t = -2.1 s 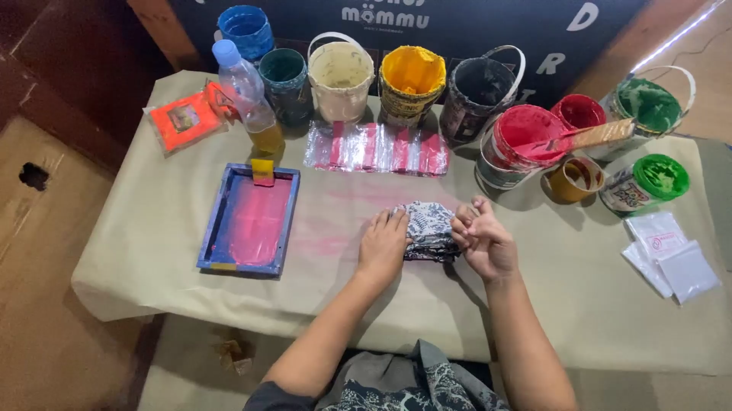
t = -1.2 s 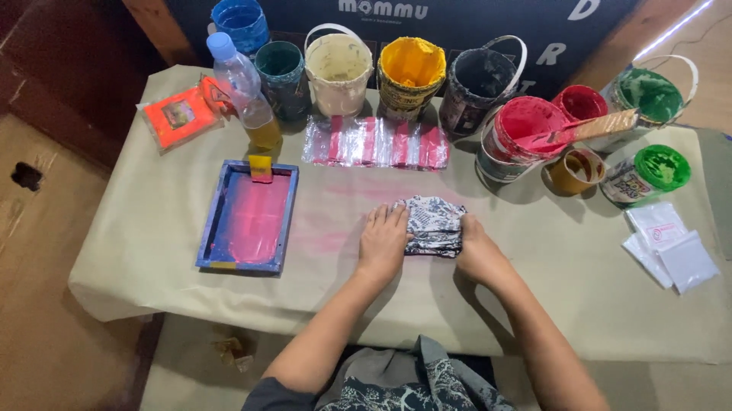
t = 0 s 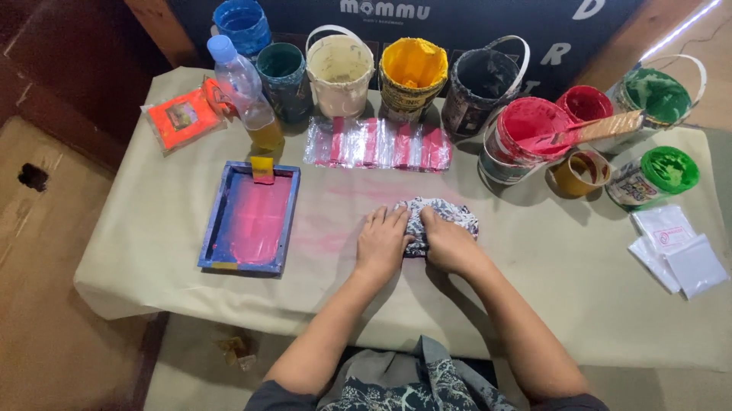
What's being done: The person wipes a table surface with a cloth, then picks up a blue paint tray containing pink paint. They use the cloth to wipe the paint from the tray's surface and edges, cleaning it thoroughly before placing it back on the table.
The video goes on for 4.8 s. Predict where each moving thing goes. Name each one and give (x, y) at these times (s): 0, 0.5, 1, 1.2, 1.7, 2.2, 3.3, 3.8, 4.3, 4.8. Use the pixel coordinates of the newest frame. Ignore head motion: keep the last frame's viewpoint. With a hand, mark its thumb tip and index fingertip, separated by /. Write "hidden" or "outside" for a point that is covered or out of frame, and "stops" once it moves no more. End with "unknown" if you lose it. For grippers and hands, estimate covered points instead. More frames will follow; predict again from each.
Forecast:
black and white patterned cloth: (432, 226) (430, 226) (432, 208) (418, 207) (368, 208) (365, 248) (414, 247) (455, 269) (461, 277) (394, 277)
left hand: (412, 240)/(408, 212) (414, 235)/(418, 211) (412, 207)/(418, 188) (396, 210)/(402, 189) (350, 214)/(349, 192) (352, 267)/(349, 235) (401, 255)/(410, 227) (443, 278)/(451, 244) (455, 285)/(461, 255) (383, 289)/(389, 256)
right hand: (442, 246)/(424, 226) (453, 240)/(444, 218) (437, 217)/(428, 193) (422, 218)/(412, 192) (376, 217)/(361, 194) (371, 259)/(364, 235) (425, 254)/(416, 231) (460, 274)/(456, 248) (467, 287)/(467, 262) (404, 284)/(396, 260)

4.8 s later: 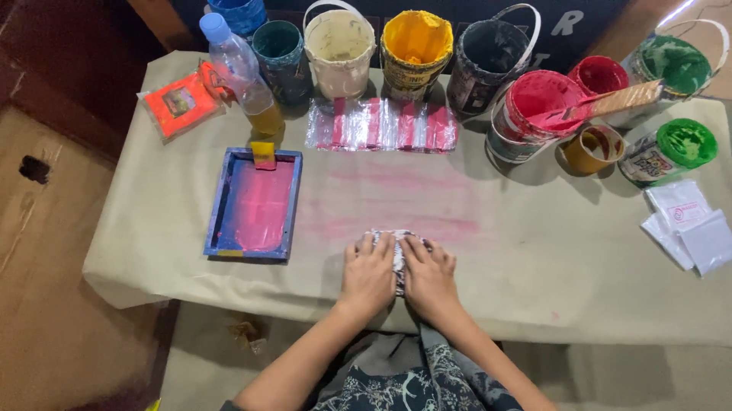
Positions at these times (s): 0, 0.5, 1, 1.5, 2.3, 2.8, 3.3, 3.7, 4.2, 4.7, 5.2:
black and white patterned cloth: (399, 260) (403, 257) (468, 259) (467, 259) (432, 260) (413, 263) (385, 266) (431, 257) (485, 253) (443, 255) (395, 260)
left hand: (388, 272)/(394, 239) (396, 274)/(399, 240) (462, 268)/(465, 240) (459, 268)/(467, 238) (426, 269)/(431, 238) (406, 274)/(410, 242) (378, 285)/(383, 246) (426, 270)/(427, 238) (485, 267)/(485, 235) (437, 271)/(441, 240) (390, 276)/(390, 242)
right hand: (409, 267)/(401, 243) (405, 270)/(401, 241) (471, 269)/(471, 244) (472, 267)/(471, 241) (440, 266)/(437, 241) (421, 269)/(416, 243) (391, 274)/(385, 246) (437, 266)/(432, 241) (489, 266)/(492, 238) (451, 268)/(449, 242) (405, 269)/(398, 241)

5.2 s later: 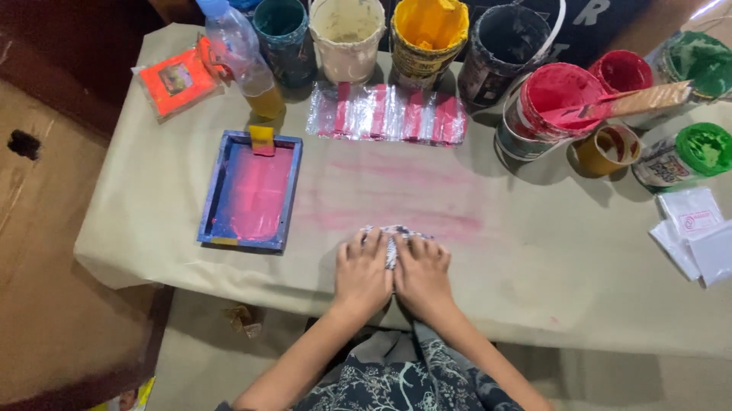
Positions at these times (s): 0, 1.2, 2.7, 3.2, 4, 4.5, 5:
black and white patterned cloth: (391, 255) (457, 258) (475, 241) (474, 244) (390, 241) (415, 257) (456, 257)
left hand: (384, 271)/(386, 237) (447, 274)/(457, 238) (463, 250)/(474, 219) (466, 258)/(475, 224) (387, 258)/(383, 219) (406, 274)/(411, 235) (448, 273)/(453, 236)
right hand: (400, 264)/(395, 236) (465, 275)/(463, 243) (483, 254)/(478, 226) (477, 261)/(478, 229) (399, 251)/(391, 223) (423, 268)/(416, 238) (463, 269)/(456, 241)

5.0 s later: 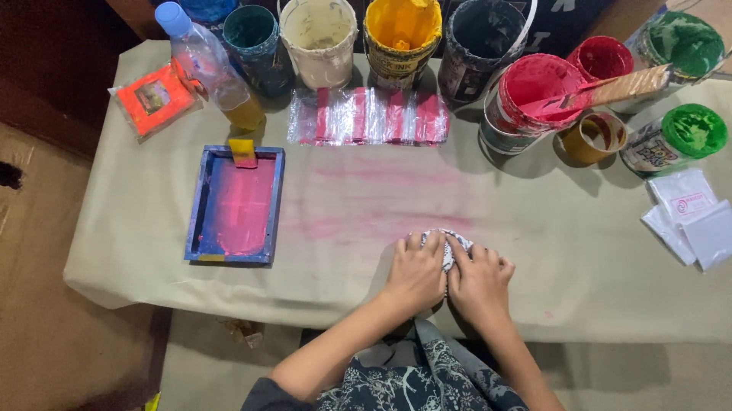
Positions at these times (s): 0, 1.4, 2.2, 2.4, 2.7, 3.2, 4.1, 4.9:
black and white patterned cloth: (447, 257) (409, 249) (394, 261) (416, 263) (472, 259) (455, 260) (411, 263) (355, 268)
left hand: (440, 274)/(442, 236) (403, 265)/(406, 232) (382, 283)/(388, 243) (405, 283)/(414, 244) (460, 279)/(474, 238) (443, 279)/(454, 242) (399, 284)/(406, 244) (351, 288)/(344, 247)
right hand: (455, 268)/(447, 240) (416, 266)/(409, 227) (406, 270)/(395, 243) (422, 271)/(419, 236) (475, 266)/(478, 235) (466, 270)/(458, 238) (424, 271)/(412, 242) (364, 274)/(348, 242)

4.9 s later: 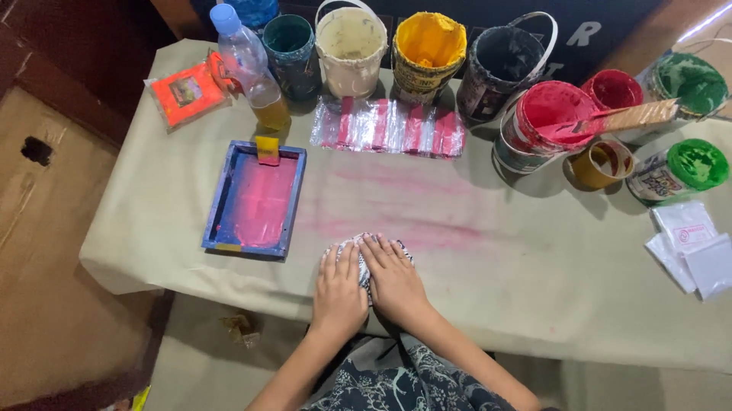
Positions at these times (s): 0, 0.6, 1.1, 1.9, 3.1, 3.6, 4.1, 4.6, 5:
black and white patterned cloth: (365, 268) (467, 249) (458, 215) (364, 206) (433, 204) (360, 197) (387, 214) (437, 217) (472, 229)
left hand: (360, 288)/(356, 247) (457, 263)/(463, 227) (458, 219)/(456, 194) (366, 210)/(357, 186) (430, 209)/(431, 187) (360, 198)/(354, 176) (385, 219)/(381, 195) (433, 217)/(430, 194) (468, 233)/(471, 212)
right hand: (373, 275)/(360, 242) (474, 255)/(468, 226) (468, 219)/(458, 194) (373, 210)/(364, 187) (434, 212)/(439, 186) (363, 199)/(361, 175) (397, 220)/(388, 196) (445, 219)/(437, 198) (475, 239)/(477, 212)

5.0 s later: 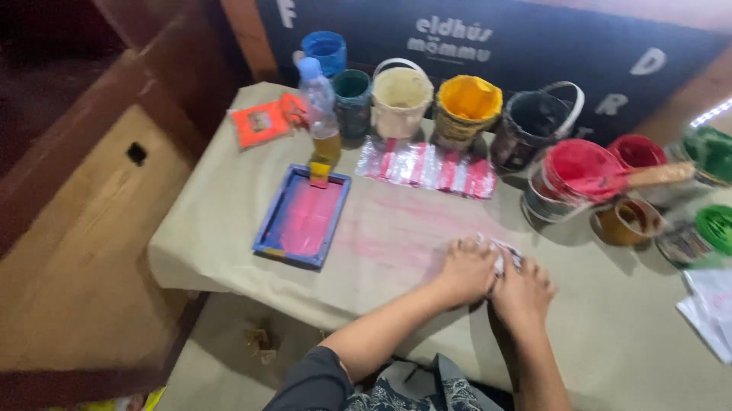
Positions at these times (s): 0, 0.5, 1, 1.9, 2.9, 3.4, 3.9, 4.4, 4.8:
black and white patterned cloth: (498, 263) (414, 261) (376, 221) (378, 229) (378, 229) (378, 229) (378, 229) (385, 228) (510, 243)
blue tray with pink paint: (303, 216) (303, 216) (306, 219) (310, 227) (325, 232) (324, 231) (318, 225) (317, 228) (408, 225)
small yellow squeegee: (319, 175) (319, 175) (319, 175) (326, 187) (340, 157) (336, 160) stops
left hand: (493, 271)/(497, 252) (411, 270)/(415, 246) (267, 241)/(256, 226) (275, 239)/(273, 226) (322, 178)/(327, 163) (319, 172)/(325, 165) (303, 201)/(306, 186) (326, 276)/(327, 267) (349, 253)/(360, 248)
right hand: (500, 278)/(503, 252) (431, 271)/(436, 243) (399, 225)/(405, 209) (328, 190)/(322, 184) (347, 166)/(350, 159) (342, 166)/(347, 161) (357, 169)/(359, 168) (383, 236)/(375, 216) (522, 230)/(534, 212)

